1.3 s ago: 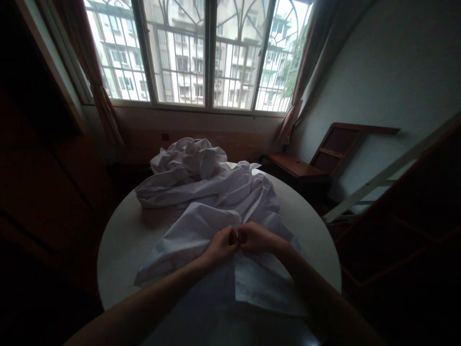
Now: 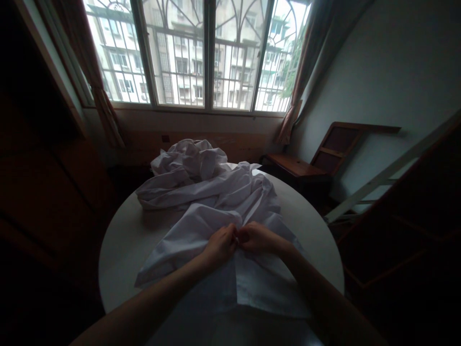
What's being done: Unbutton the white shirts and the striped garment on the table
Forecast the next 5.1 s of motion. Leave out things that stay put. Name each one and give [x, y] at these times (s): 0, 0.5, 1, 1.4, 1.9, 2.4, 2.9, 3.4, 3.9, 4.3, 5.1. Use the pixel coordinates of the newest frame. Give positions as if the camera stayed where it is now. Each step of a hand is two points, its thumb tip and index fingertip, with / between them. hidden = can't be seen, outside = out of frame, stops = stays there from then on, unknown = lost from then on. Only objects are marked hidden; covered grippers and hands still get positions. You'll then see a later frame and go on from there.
left hand: [234, 241]/[237, 240] [234, 242]/[235, 240] [232, 239]/[232, 237] [233, 236]/[231, 235] [240, 229]/[232, 236] [241, 234]/[236, 240] [241, 236]/[234, 238] [239, 240]/[233, 240] [238, 241]/[232, 239] [239, 232]/[234, 237] [235, 248]/[238, 234]
right hand: [243, 244]/[244, 247] [243, 244]/[243, 245] [240, 239]/[241, 242] [238, 237]/[240, 240] [241, 230]/[244, 231] [238, 231]/[243, 232] [240, 232]/[242, 233] [240, 234]/[242, 234] [239, 234]/[241, 235] [239, 238]/[240, 239] [248, 215]/[243, 210]

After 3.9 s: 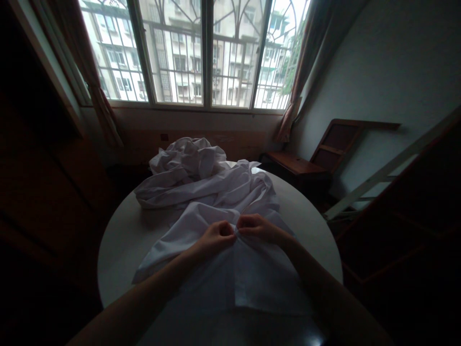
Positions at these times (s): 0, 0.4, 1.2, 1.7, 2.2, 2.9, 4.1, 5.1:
white button-up shirt: [233, 248] [233, 248] [236, 248] [238, 246] [235, 242] [234, 238] [234, 249] [234, 248]
left hand: [237, 239]/[231, 238] [237, 230]/[232, 235] [234, 246]/[237, 232] [231, 257]/[244, 257] [237, 273]/[246, 265] [235, 271]/[245, 266] [236, 237]/[239, 235] [237, 225]/[237, 225]
right hand: [238, 232]/[240, 233] [238, 236]/[239, 237] [247, 213]/[242, 208] [244, 212]/[245, 214] [236, 220]/[233, 215] [250, 186]/[249, 185] [249, 224]/[250, 230] [242, 225]/[239, 225]

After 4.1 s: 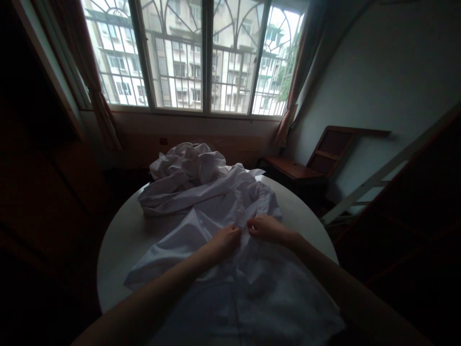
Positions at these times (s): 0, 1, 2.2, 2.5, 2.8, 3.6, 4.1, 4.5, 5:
left hand: [237, 242]/[240, 239] [238, 230]/[238, 230] [236, 230]/[236, 229] [236, 231]/[235, 228] [236, 230]/[233, 227] [236, 231]/[238, 231] [239, 229]/[238, 231] [236, 229]/[236, 231] [234, 229]/[235, 230]
right hand: [249, 229]/[251, 234] [243, 230]/[240, 229] [242, 231]/[242, 225] [241, 230]/[242, 225] [241, 226]/[243, 225] [240, 231]/[244, 228] stops

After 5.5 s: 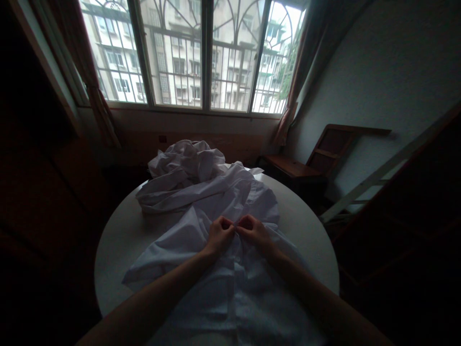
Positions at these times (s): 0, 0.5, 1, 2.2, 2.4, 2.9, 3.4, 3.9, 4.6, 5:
left hand: [233, 226]/[233, 227] [234, 229]/[234, 229] [237, 228]/[236, 230] [235, 227]/[233, 228] [235, 227]/[233, 228] [233, 229]/[235, 225] [239, 226]/[238, 217] [242, 239]/[247, 238] [242, 239]/[244, 223] [236, 233]/[243, 215]
right hand: [236, 227]/[239, 226] [238, 229]/[240, 227] [239, 229]/[243, 228] [239, 227]/[246, 227] [240, 227]/[246, 226] [239, 227]/[245, 226] [236, 236]/[241, 232] [251, 217]/[248, 214] [246, 223]/[249, 225] [253, 226]/[252, 222]

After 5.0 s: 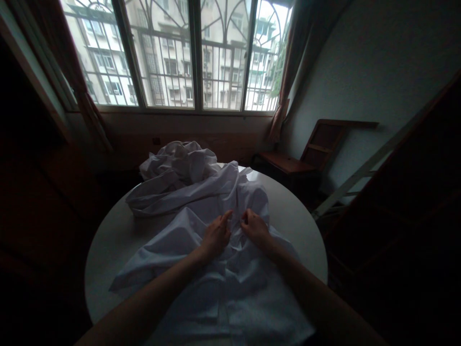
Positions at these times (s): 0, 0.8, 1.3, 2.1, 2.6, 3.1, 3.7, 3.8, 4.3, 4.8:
left hand: [226, 231]/[232, 212] [226, 220]/[225, 217] [222, 215]/[224, 218] [226, 217]/[225, 219] [226, 217]/[226, 219] [227, 218]/[227, 220] [228, 219]/[228, 221] stops
right hand: [243, 222]/[242, 219] [231, 221]/[231, 212] [230, 224]/[236, 222] [235, 212]/[240, 216] [232, 215]/[235, 217] [230, 217]/[232, 218] [230, 218]/[232, 218] [231, 216]/[233, 219] [229, 219]/[232, 219] [232, 217]/[234, 221]

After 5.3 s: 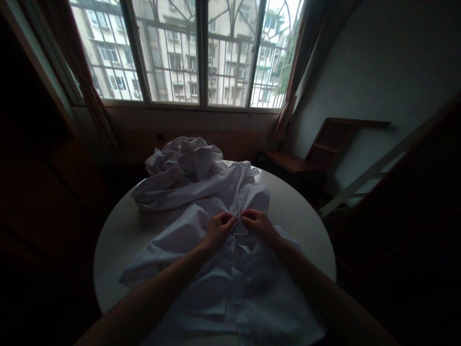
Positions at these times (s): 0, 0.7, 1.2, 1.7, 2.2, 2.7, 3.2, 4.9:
left hand: [237, 218]/[236, 222] [236, 221]/[236, 224] [238, 223]/[244, 218] [237, 223]/[236, 225] stops

